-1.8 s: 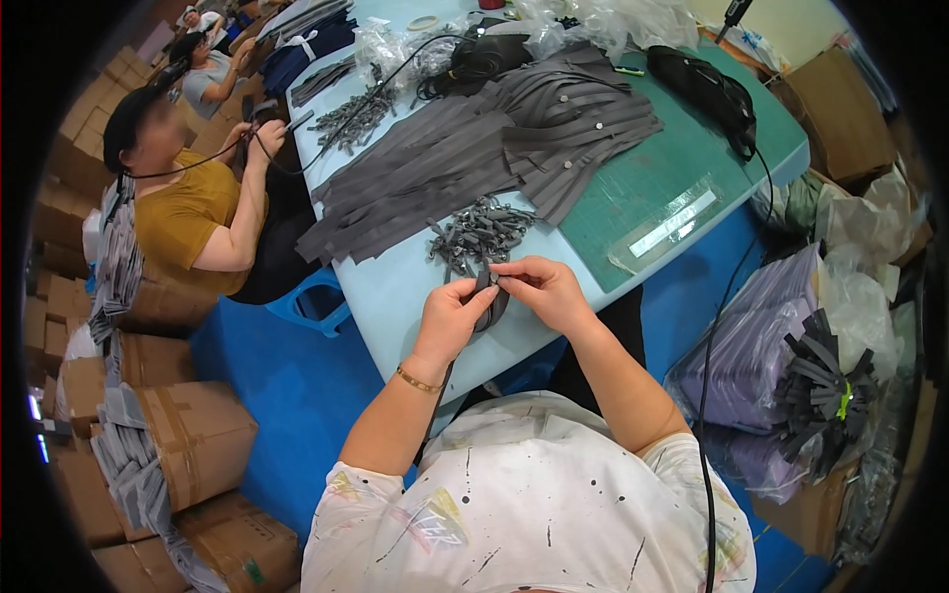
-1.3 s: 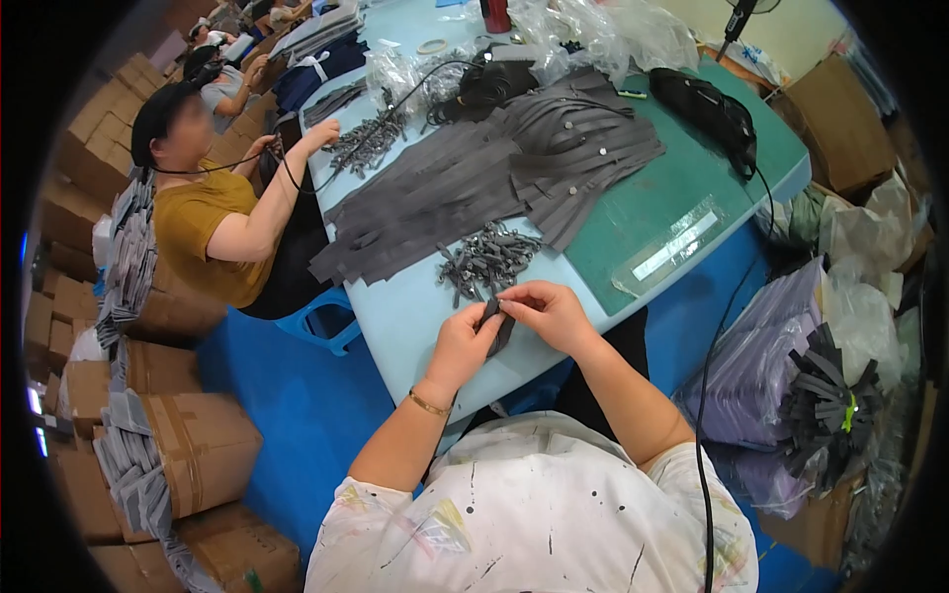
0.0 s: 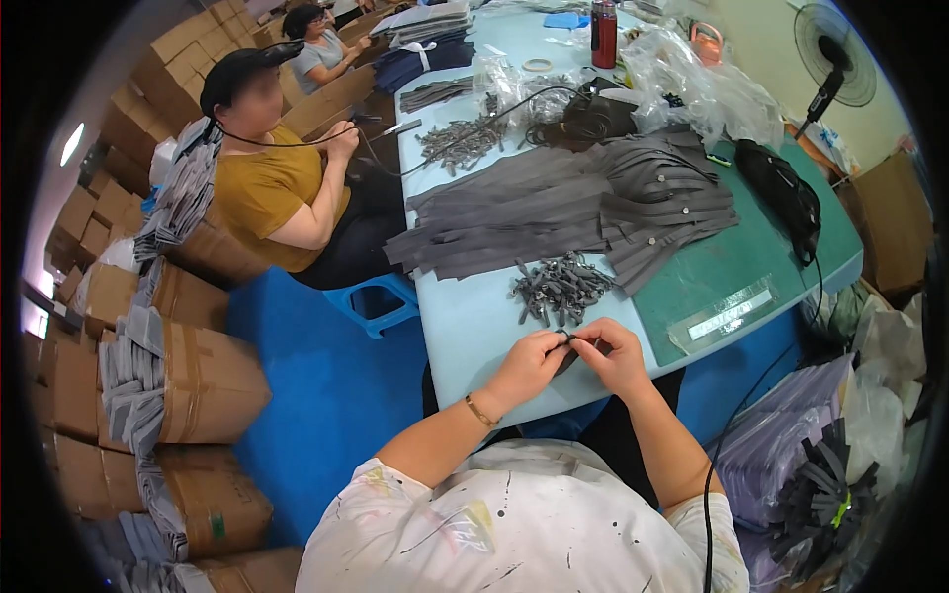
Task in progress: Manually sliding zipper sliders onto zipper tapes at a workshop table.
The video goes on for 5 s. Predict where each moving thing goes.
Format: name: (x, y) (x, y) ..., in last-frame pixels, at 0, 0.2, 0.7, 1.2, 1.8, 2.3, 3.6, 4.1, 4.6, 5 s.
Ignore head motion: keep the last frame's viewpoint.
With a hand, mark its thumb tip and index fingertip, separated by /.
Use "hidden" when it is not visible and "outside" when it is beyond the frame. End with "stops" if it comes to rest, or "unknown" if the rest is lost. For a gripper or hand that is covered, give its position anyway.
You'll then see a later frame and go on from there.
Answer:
grey zipper tape: (566, 359) (565, 359) (559, 363) (559, 362) (555, 362) (568, 363) (568, 372) (651, 259) (666, 221) (667, 212)
metal zipper slider with grey pull: (568, 338) (569, 337) (564, 333) (566, 328) (563, 330) (568, 332) (580, 317) hidden hidden hidden
left hand: (566, 352)/(568, 353) (568, 351)/(571, 350) (558, 346)/(565, 347) (559, 343)/(565, 336) (555, 339)/(555, 328) (569, 347)/(573, 329) (571, 364)/(573, 364) (647, 258)/(633, 262) (510, 211)/(508, 189) (445, 253)/(439, 228)
right hand: (576, 346)/(576, 338) (572, 345)/(576, 336) (568, 342)/(570, 333) (566, 339)/(570, 328) (566, 339)/(568, 324) (577, 342)/(577, 339) (584, 330)/(579, 328) (687, 222)/(677, 249) (721, 215)/(715, 239) (647, 235)/(649, 234)

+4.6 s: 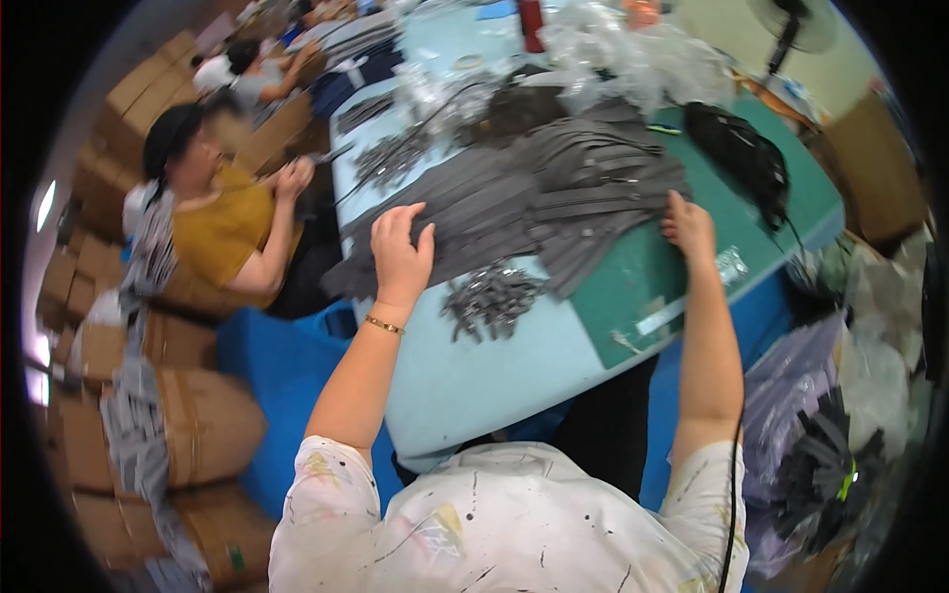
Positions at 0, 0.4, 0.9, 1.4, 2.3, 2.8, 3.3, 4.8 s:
grey zipper tape: hidden hidden (405, 259) (307, 296) (442, 405) (455, 432) (460, 402) (462, 403)
left hand: (428, 231)/(422, 210) (378, 282)/(366, 259) (362, 276)/(356, 276) (251, 304)/(240, 316) (442, 349)/(450, 342) (466, 374)/(471, 363) (440, 314)/(449, 317) (454, 335)/(462, 332)
right hand: (670, 191)/(668, 217) (577, 231)/(582, 229) (526, 314)/(529, 309) (470, 333)/(467, 320) (461, 352)/(466, 308) (485, 349)/(499, 335) (493, 315)/(494, 302) (519, 347)/(514, 335)

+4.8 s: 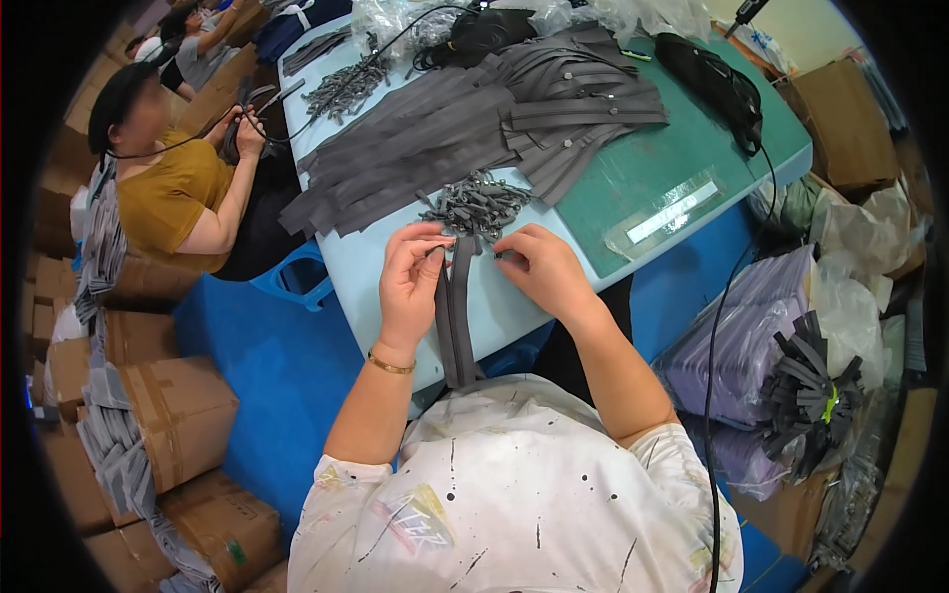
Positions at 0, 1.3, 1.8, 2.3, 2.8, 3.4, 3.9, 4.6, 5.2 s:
grey zipper tape: (455, 326) (485, 335) (481, 337) (486, 333) stops
metal zipper slider with grey pull: (497, 252) (489, 273) (490, 278) (482, 253) (470, 247) (474, 262) (476, 264) (474, 259) (467, 267)
left hand: (440, 250)/(449, 246) (478, 281)/(490, 281) (479, 283)/(489, 286) (472, 266)/(478, 247) (453, 255)/(456, 236) (469, 271)/(476, 252) (468, 273)/(475, 254) (468, 279)/(471, 258) (463, 277)/(465, 273)
right hand: (507, 262)/(501, 251) (502, 275)/(490, 264) (502, 281)/(491, 269) (499, 250)/(501, 229) (483, 254)/(484, 245) (488, 271)/(489, 269) (488, 274)/(487, 269) (483, 270)/(480, 250) (480, 277)/(468, 259)

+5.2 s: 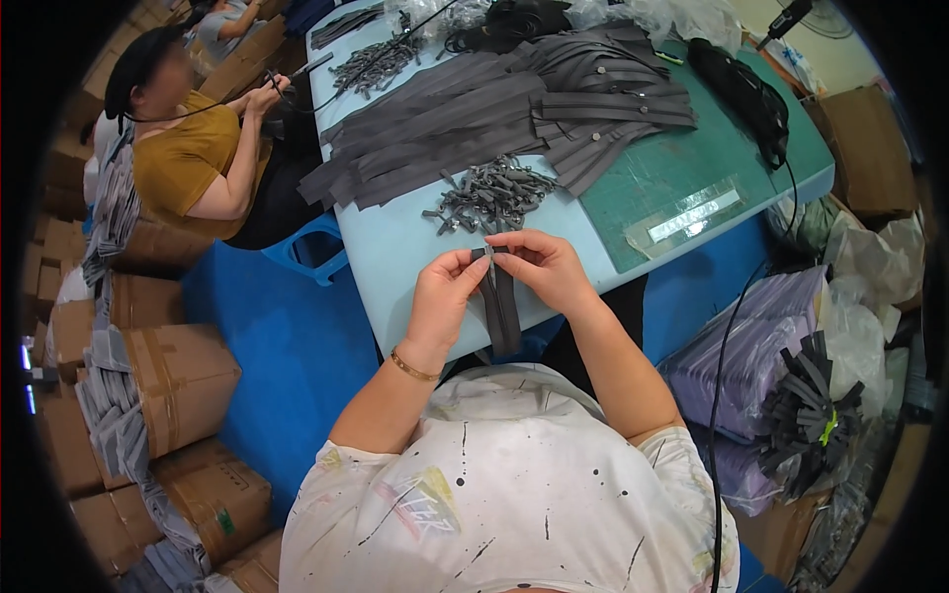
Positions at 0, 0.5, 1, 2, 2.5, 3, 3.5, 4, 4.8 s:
grey zipper tape: (501, 314) (501, 317) (505, 314) (492, 328) (489, 336) (486, 345) (492, 337) (497, 327) (522, 270)
metal zipper slider with grey pull: (488, 251) (490, 251) (495, 250) (503, 258) (505, 268) (499, 275) (497, 271) (499, 264) hidden
left hand: (482, 260)/(485, 256) (485, 261)/(487, 257) (489, 266)/(494, 264) (508, 283)/(510, 286) (505, 288)/(509, 285) (503, 293)/(507, 289) (499, 290)/(504, 285) (503, 286)/(501, 272) (515, 283)/(517, 280)
right hand: (500, 261)/(489, 242) (501, 261)/(491, 242) (504, 260)/(493, 239) (517, 264)/(513, 260) (516, 277)/(516, 271) (512, 285)/(513, 273) (510, 284)/(509, 272) (506, 273)/(503, 252) (539, 236)/(532, 240)

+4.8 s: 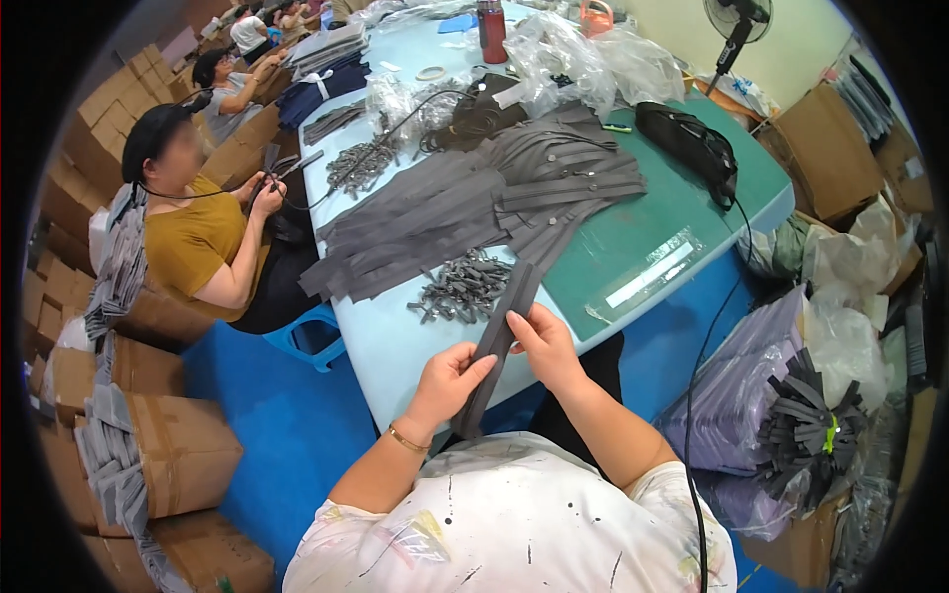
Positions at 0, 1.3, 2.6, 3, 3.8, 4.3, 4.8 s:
grey zipper tape: (494, 348) (574, 195) stops
grey zipper tape: hidden (401, 258) (378, 293) (426, 352) (434, 382) (444, 386) (460, 389)
metal zipper slider with grey pull: hidden hidden hidden hidden hidden (460, 282) (457, 311)
left hand: (492, 361)/(494, 358) (376, 273)/(365, 269) (354, 275)/(356, 294) (439, 381)/(436, 364) (464, 415)/(469, 397) (436, 309)/(452, 311) (455, 320)/(466, 314)
right hand: (509, 318)/(504, 322) (525, 290)/(525, 273) (489, 415)/(480, 416) (433, 333)/(422, 320) (468, 383)/(460, 370) (475, 294)/(465, 280) (467, 317)/(461, 304)

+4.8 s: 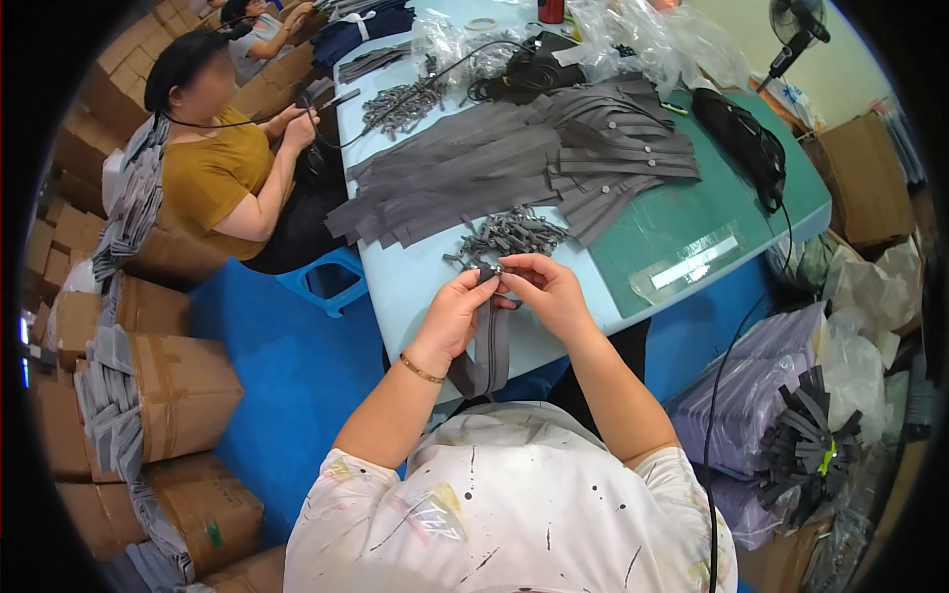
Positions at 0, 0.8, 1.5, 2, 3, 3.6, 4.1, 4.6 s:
grey zipper tape: (491, 353) (506, 363) (505, 366) (500, 371) (497, 362) (495, 350) (472, 350) (485, 357)
metal zipper slider with grey pull: (497, 270) (515, 286) (517, 288) (522, 292) (514, 281) (487, 269) (487, 275) (500, 284)
left hand: (494, 279)/(506, 274) (504, 293)/(507, 284) (504, 292)/(505, 283) (510, 305)/(513, 295) (504, 298)/(504, 286) (473, 279)/(477, 255) (475, 281)/(482, 262) (493, 298)/(500, 277)
right hand: (507, 278)/(501, 263) (525, 292)/(523, 277) (521, 297)/(518, 279) (534, 299)/(528, 285) (528, 289)/(521, 260) (503, 273)/(501, 258) (493, 286)/(499, 281) (505, 296)/(506, 281)

